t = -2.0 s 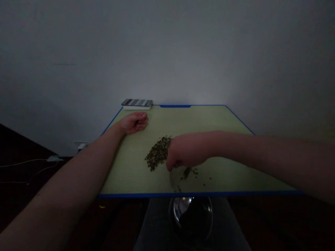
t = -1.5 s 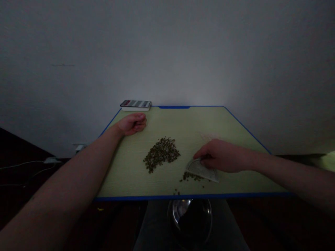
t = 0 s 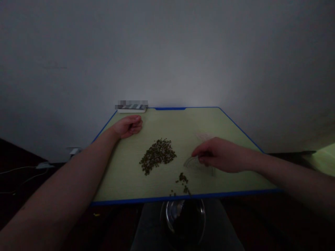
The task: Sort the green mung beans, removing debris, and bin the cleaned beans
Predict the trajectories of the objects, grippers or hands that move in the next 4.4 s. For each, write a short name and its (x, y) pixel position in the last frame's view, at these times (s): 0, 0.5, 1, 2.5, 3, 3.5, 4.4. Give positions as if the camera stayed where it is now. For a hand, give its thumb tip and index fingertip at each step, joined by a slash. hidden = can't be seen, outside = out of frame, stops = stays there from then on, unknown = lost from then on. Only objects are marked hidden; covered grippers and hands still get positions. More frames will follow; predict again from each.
clear plastic protractor: (199, 165) (193, 182) (191, 187) (156, 192) (158, 176) (178, 173) (159, 176)
small cluster of green mung beans: (183, 183) (182, 192) hidden hidden hidden hidden hidden
right hand: (202, 162)/(191, 162) (193, 174)/(181, 177) (196, 180)/(186, 183) (167, 197)/(156, 191) (167, 190)/(157, 181) (195, 186)/(177, 177) (166, 187)/(157, 181)

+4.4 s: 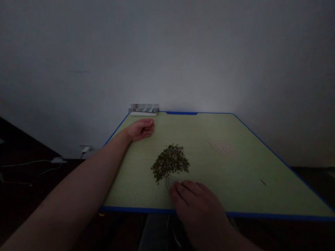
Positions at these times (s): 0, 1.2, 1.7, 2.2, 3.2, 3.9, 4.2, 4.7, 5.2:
clear plastic protractor: (171, 185) (207, 171) (204, 161) (194, 174) (197, 158) (200, 171) (198, 166) (195, 174) (193, 177)
right hand: (177, 198)/(168, 189) (221, 181)/(206, 174) (213, 170)/(201, 165) (208, 185)/(193, 179) (207, 166)/(199, 167) (213, 174)/(201, 175) (211, 170)/(199, 169) (208, 179)/(195, 177) (207, 185)/(193, 180)

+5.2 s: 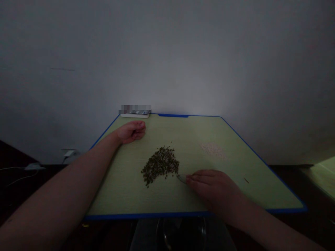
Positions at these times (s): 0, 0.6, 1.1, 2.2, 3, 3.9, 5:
clear plastic protractor: (183, 179) (184, 178) (188, 173) (186, 173) (184, 173) (202, 160) (189, 165)
right hand: (197, 187)/(184, 183) (197, 185)/(184, 181) (202, 181)/(189, 176) (199, 183)/(186, 179) (196, 183)/(185, 178) (211, 168)/(205, 169) (200, 173)/(190, 171)

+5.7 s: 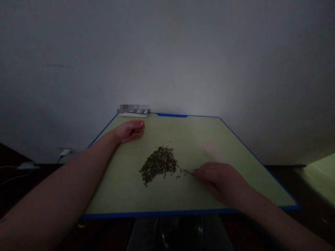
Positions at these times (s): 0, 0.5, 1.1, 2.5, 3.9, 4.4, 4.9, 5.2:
clear plastic protractor: (191, 173) (193, 178) (179, 163) (189, 169) (180, 163) (188, 177) (185, 174) (187, 177)
right hand: (201, 176)/(190, 176) (205, 186)/(190, 180) (192, 168)/(182, 168) (201, 178)/(190, 174) (194, 168)/(185, 168) (200, 180)/(188, 182) (196, 176)/(185, 179) (199, 179)/(186, 181)

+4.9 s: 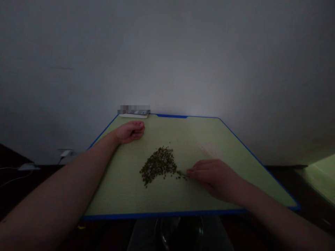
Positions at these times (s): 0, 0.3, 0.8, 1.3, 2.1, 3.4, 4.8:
clear plastic protractor: (185, 174) (187, 177) (185, 178) (184, 170) (188, 168) (197, 175) (191, 184)
right hand: (195, 176)/(185, 180) (198, 180)/(186, 181) (196, 183)/(184, 184) (197, 181)/(185, 178) (200, 177)/(188, 175) (208, 179)/(195, 176) (205, 195)/(189, 188)

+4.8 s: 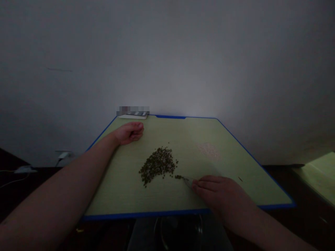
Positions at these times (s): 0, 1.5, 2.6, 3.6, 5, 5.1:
clear plastic protractor: (190, 183) (180, 162) (181, 175) (180, 181) (179, 176) (183, 173)
right hand: (204, 195)/(188, 188) (192, 165)/(183, 165) (191, 176)/(182, 179) (190, 187)/(179, 187) (191, 186)/(180, 183) (194, 184)/(183, 182)

